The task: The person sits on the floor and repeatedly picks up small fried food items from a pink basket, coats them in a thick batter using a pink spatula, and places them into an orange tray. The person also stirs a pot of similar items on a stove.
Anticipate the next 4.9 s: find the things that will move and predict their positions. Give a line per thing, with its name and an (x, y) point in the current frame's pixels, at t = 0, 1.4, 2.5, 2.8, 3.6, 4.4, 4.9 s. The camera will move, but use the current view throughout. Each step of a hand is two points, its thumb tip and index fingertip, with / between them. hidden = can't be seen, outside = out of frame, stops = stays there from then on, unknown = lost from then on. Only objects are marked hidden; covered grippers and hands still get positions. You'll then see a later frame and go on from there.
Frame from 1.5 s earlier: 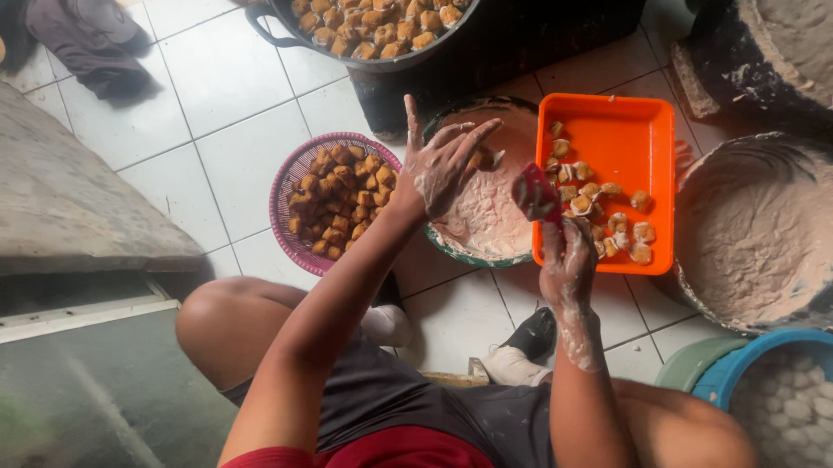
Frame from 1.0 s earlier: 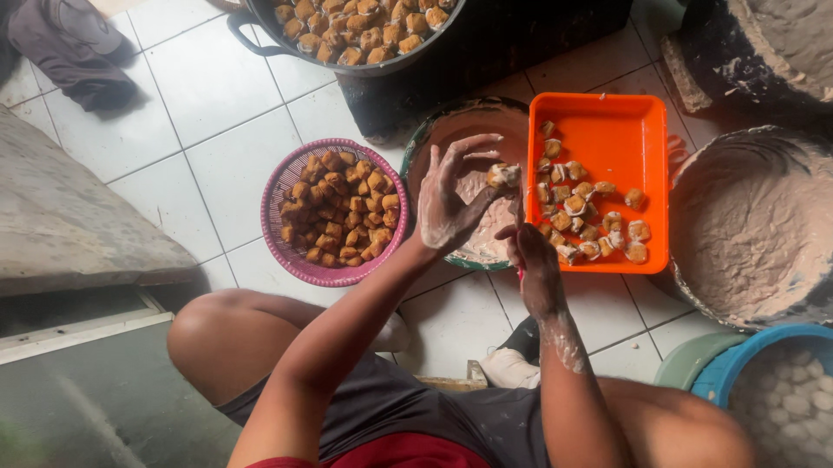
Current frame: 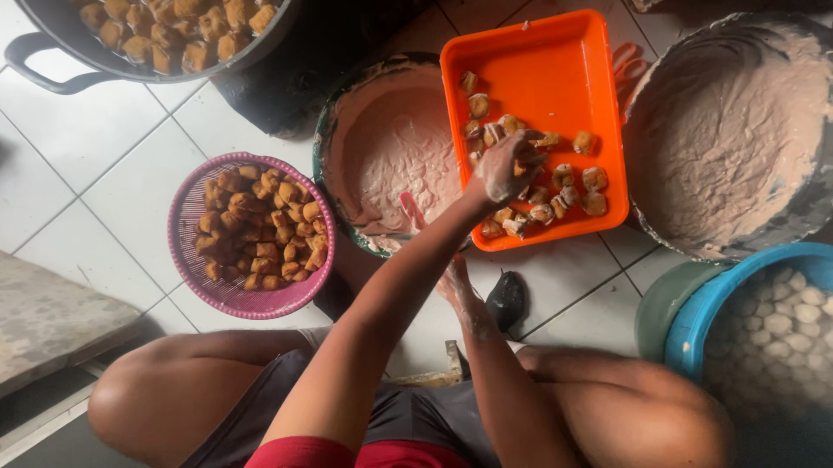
pink spatula: (414, 216) (432, 210) (475, 196) (464, 192) (437, 215) (450, 214) (418, 222)
fried tofu cube: hidden (301, 238) (429, 224) (423, 226) (411, 205) (391, 202) (367, 212)
left hand: (542, 167)/(542, 137) (306, 240)/(301, 228) (417, 232)/(422, 208) (416, 232)/(425, 221) (403, 219)/(412, 204) (397, 224)/(391, 191) (367, 206)/(363, 188)
right hand: (420, 258)/(428, 244) (435, 228)/(434, 224) (439, 231)/(452, 221) (433, 226)/(441, 219) (450, 232)/(439, 240) (450, 231)/(465, 233) (429, 243)/(445, 234)

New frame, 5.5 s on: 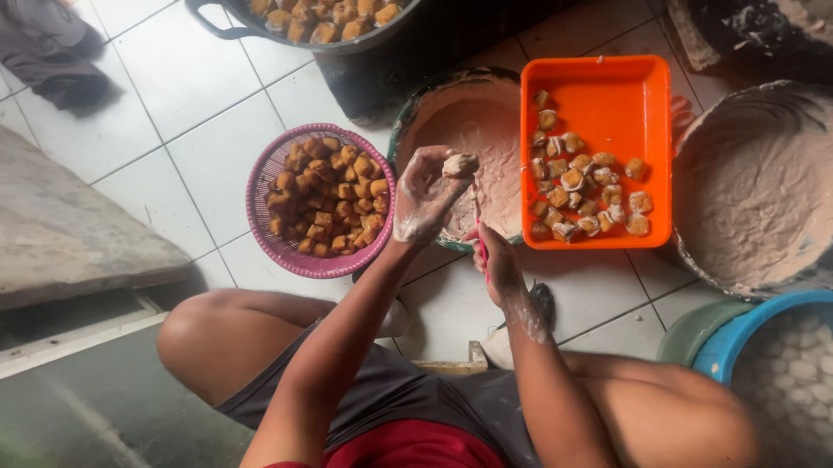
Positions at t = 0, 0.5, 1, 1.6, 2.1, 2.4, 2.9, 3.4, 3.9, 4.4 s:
pink spatula: (478, 227) (630, 221) (545, 202) (471, 240) (476, 222) (496, 212) (516, 204) (508, 206) (480, 213) (492, 211)
fried tofu cube: (458, 165) (535, 189) hidden hidden hidden hidden hidden hidden hidden hidden
fried tofu cube: hidden hidden hidden hidden (353, 204) (471, 219) (484, 228) (469, 219) (455, 200) (458, 201)
left hand: (468, 181)/(454, 155) (544, 197)/(536, 182) (436, 153)/(429, 138) (354, 232)/(352, 229) (364, 212)/(355, 208) (470, 227)/(461, 227) (468, 234)/(468, 237) (455, 222)/(461, 228) (452, 212)/(449, 205) (450, 229)/(445, 195)
right hand: (485, 226)/(470, 239) (630, 230)/(599, 227) (547, 220)/(538, 219) (480, 242)/(493, 243) (477, 239)/(480, 240) (467, 240)/(478, 228) (488, 231)/(491, 226) (479, 229)/(487, 227) (491, 230)/(472, 241) (495, 228)/(495, 225)

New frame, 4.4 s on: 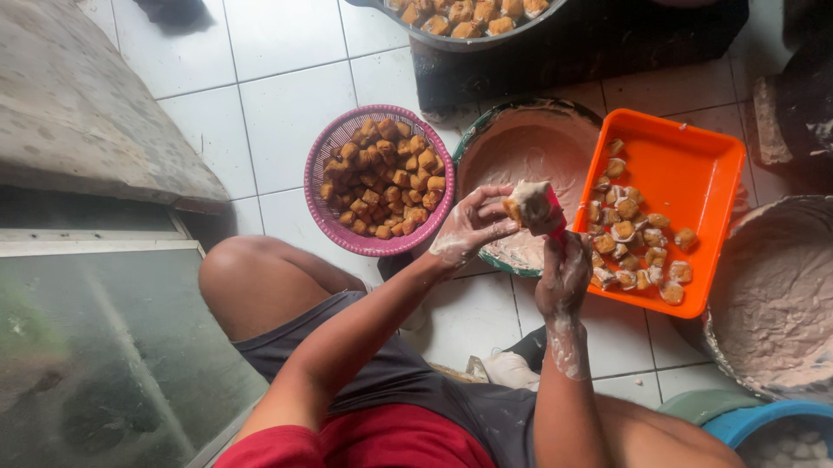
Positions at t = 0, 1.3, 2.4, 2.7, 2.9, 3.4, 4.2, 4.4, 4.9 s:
pink spatula: (552, 221) (505, 246) (510, 233) (496, 248) (512, 236) (543, 235) (547, 228) (536, 232) (561, 228)
fried tofu cube: (525, 203) (551, 207) hidden hidden hidden hidden hidden hidden hidden
fried tofu cube: hidden hidden hidden hidden hidden (505, 246) (501, 208) (509, 190) (541, 201)
left hand: (512, 227)/(512, 194) (553, 215)/(555, 196) (366, 191)/(363, 187) (376, 216)/(376, 196) (385, 202)/(379, 193) (507, 253)/(500, 248) (496, 205)/(495, 206) (509, 194)/(504, 194) (518, 226)/(534, 190)
right hand: (552, 237)/(550, 235) (504, 251)/(496, 264) (517, 248)/(518, 244) (504, 258)/(515, 259) (517, 249)/(512, 244) (517, 245)/(525, 245) (533, 241)/(526, 251) (547, 240)/(522, 252) (564, 243)/(562, 245)

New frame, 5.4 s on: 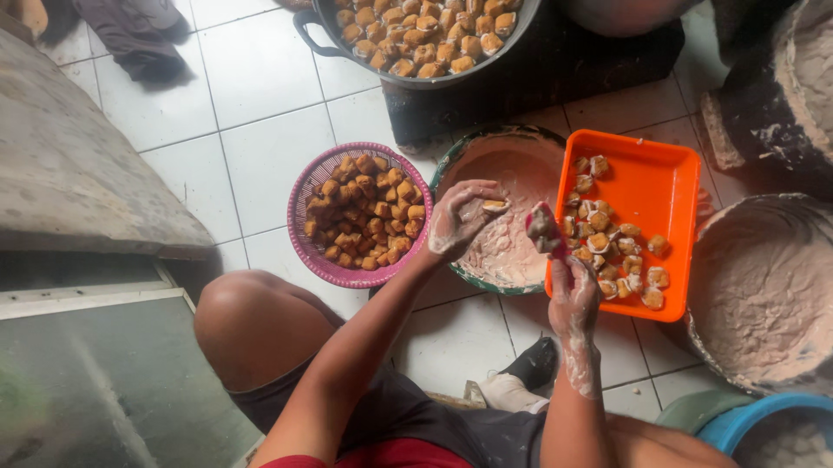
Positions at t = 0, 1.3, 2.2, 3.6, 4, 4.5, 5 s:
pink spatula: (549, 239) (589, 254) (507, 265) (543, 241) (532, 247) (545, 237) (553, 233)
fried tofu cube: hidden hidden (401, 256) (513, 252) (507, 220) (522, 217) (516, 213)
left hand: (503, 215)/(499, 198) (519, 172)/(506, 135) (402, 258)/(389, 253) (495, 252)/(500, 247) (504, 221)/(501, 223) (502, 221)/(516, 207) (523, 227)/(519, 206)
right hand: (554, 260)/(554, 260) (586, 268)/(565, 269) (513, 277)/(508, 271) (517, 254)/(516, 259) (542, 254)/(510, 265) (548, 255)/(543, 247) (553, 253)/(555, 250)

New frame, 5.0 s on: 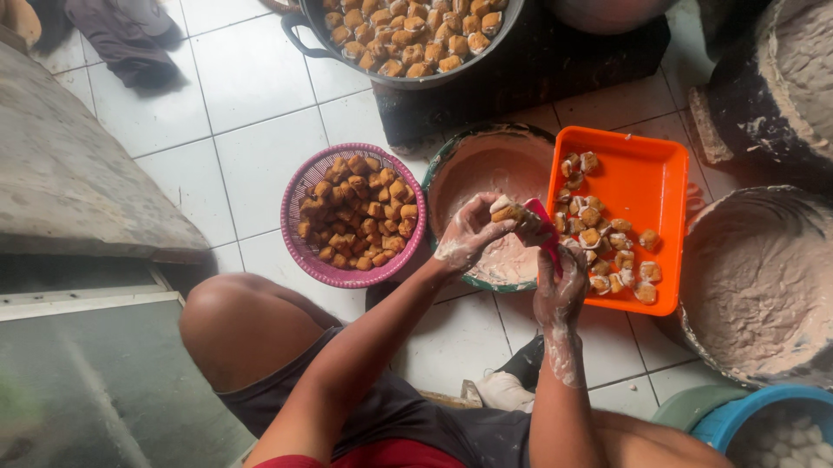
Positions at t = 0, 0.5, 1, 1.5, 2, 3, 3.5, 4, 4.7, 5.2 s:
pink spatula: (543, 231) (519, 231) (514, 244) (481, 269) (493, 263) (523, 262) (520, 258) (535, 250) (557, 242) (523, 247)
fried tofu cube: (505, 212) (476, 180) (510, 198) (532, 214) hidden hidden hidden hidden hidden hidden
fried tofu cube: hidden hidden hidden hidden hidden hidden (393, 230) (470, 235) (515, 254) (491, 213)
left hand: (512, 225)/(509, 206) (479, 187)/(487, 171) (515, 209)/(512, 182) (537, 220)/(533, 206) (505, 164)/(501, 149) (391, 239)/(372, 221) (399, 232)/(387, 231) (464, 238)/(466, 230) (506, 247)/(511, 242) (492, 213)/(491, 217)
right hand: (544, 251)/(546, 248) (525, 249)/(523, 249) (523, 247)/(496, 256) (481, 278)/(482, 290) (496, 281)/(495, 275) (521, 279)/(521, 276) (516, 272)/(516, 267) (508, 263)/(508, 264) (529, 256)/(528, 255) (536, 255)/(506, 271)

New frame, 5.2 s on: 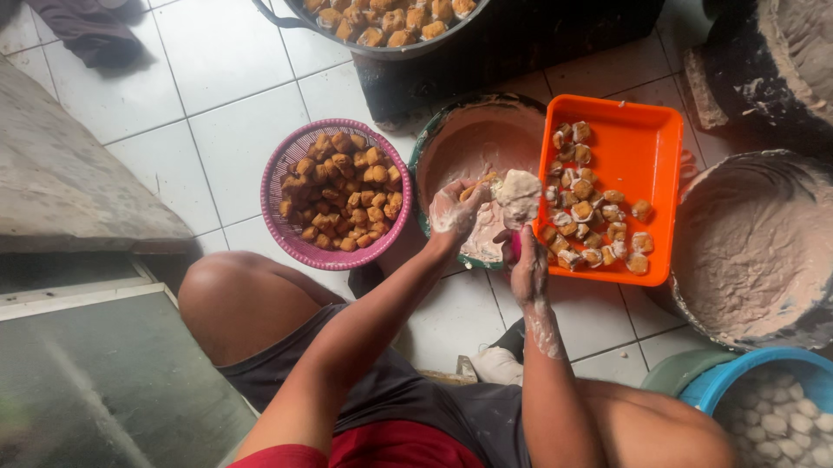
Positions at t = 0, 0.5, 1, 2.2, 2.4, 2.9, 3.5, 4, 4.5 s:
pink spatula: (517, 221) (529, 218) (528, 213) (517, 219) (510, 216) (554, 200) (660, 238) (495, 228) (466, 243)
fried tofu cube: (483, 186) (506, 203) (494, 177) (501, 166) (502, 155) (476, 161) (570, 164) hidden hidden
left hand: (484, 186)/(484, 190) (497, 225)/(508, 185) (504, 191)/(498, 177) (512, 187)/(504, 155) (511, 178)/(503, 146) (481, 181)/(474, 154) (580, 179)/(570, 140) (345, 191)/(337, 179) (374, 229)/(357, 210)
right hand: (531, 229)/(500, 246) (534, 227)/(523, 231) (529, 230)/(535, 227) (527, 227)/(502, 242) (522, 227)/(499, 242) (558, 220)/(533, 227) (666, 248)/(632, 244) (502, 238)/(498, 229) (476, 253)/(477, 249)

